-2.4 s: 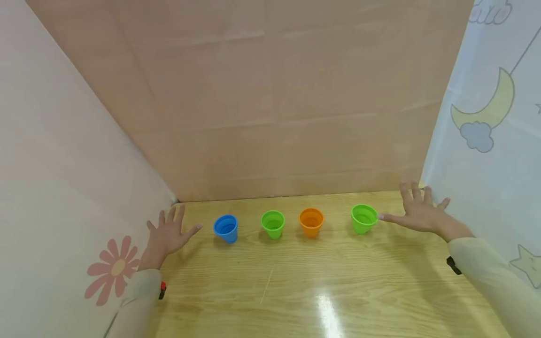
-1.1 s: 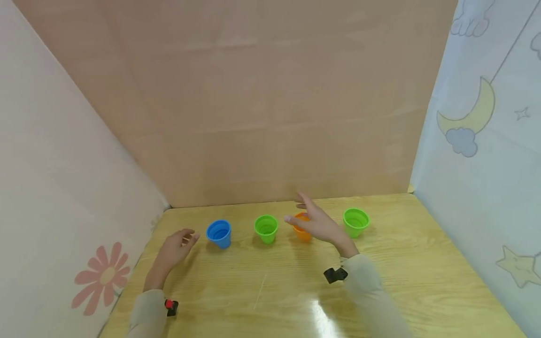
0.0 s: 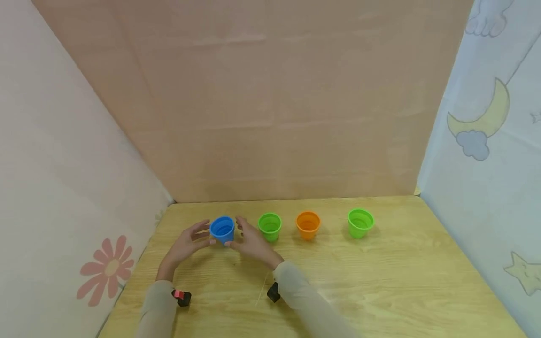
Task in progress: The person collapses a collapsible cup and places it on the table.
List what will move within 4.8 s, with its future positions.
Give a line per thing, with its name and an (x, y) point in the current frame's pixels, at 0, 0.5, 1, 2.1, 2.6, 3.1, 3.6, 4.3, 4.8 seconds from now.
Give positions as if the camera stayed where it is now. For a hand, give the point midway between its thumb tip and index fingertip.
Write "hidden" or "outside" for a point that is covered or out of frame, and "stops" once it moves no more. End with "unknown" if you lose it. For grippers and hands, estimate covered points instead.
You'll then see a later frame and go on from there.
blue collapsible cup: (223, 230) (224, 230) (223, 231) (249, 237) (279, 233) (302, 239) (302, 244) (297, 253) (297, 251)
left hand: (212, 232) (222, 231) (224, 232) (251, 240) (280, 237) (305, 243) (305, 245) (298, 248) (295, 246)
right hand: (233, 231) (229, 232) (227, 232) (256, 239) (287, 236) (310, 243) stops

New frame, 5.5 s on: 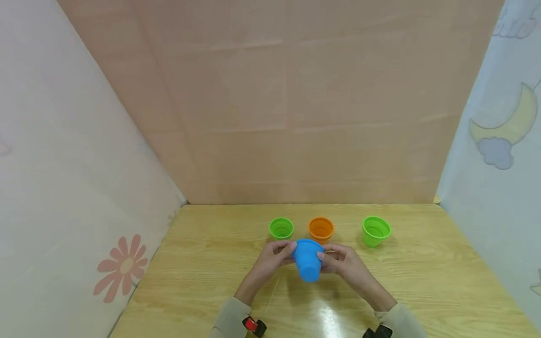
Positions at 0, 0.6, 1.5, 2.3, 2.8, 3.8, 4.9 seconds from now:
left hand: (302, 248) (300, 252) (305, 254) (304, 256) (307, 258) stops

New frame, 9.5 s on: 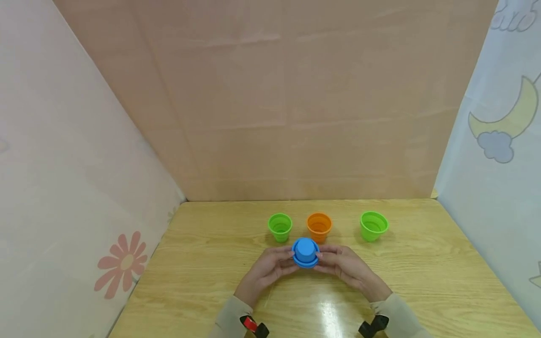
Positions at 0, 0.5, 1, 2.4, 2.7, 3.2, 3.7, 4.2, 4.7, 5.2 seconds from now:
blue collapsible cup: (305, 253) (309, 256) (307, 252) (308, 265) (309, 266) (303, 261) (307, 262) stops
left hand: (302, 253) (304, 254) (303, 253) (310, 262) (308, 265) (301, 258) (305, 258) (309, 261) stops
right hand: (320, 256) (321, 254) (320, 253) (319, 265) (319, 264) (316, 264) (317, 267) (320, 265) (317, 267) (317, 268)

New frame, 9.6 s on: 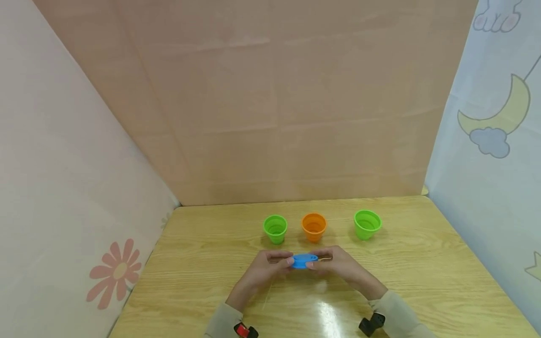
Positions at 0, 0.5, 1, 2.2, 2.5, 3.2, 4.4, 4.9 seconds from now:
blue collapsible cup: (303, 261) (302, 262) (300, 261) (300, 261) (299, 265) (286, 262) (247, 249) (237, 244)
left hand: (297, 261) (300, 263) (300, 262) (293, 262) (293, 264) (280, 262) (239, 249) (230, 246)
right hand: (312, 262) (312, 266) (313, 262) (313, 261) (312, 266) (298, 264) (257, 250) (247, 245)

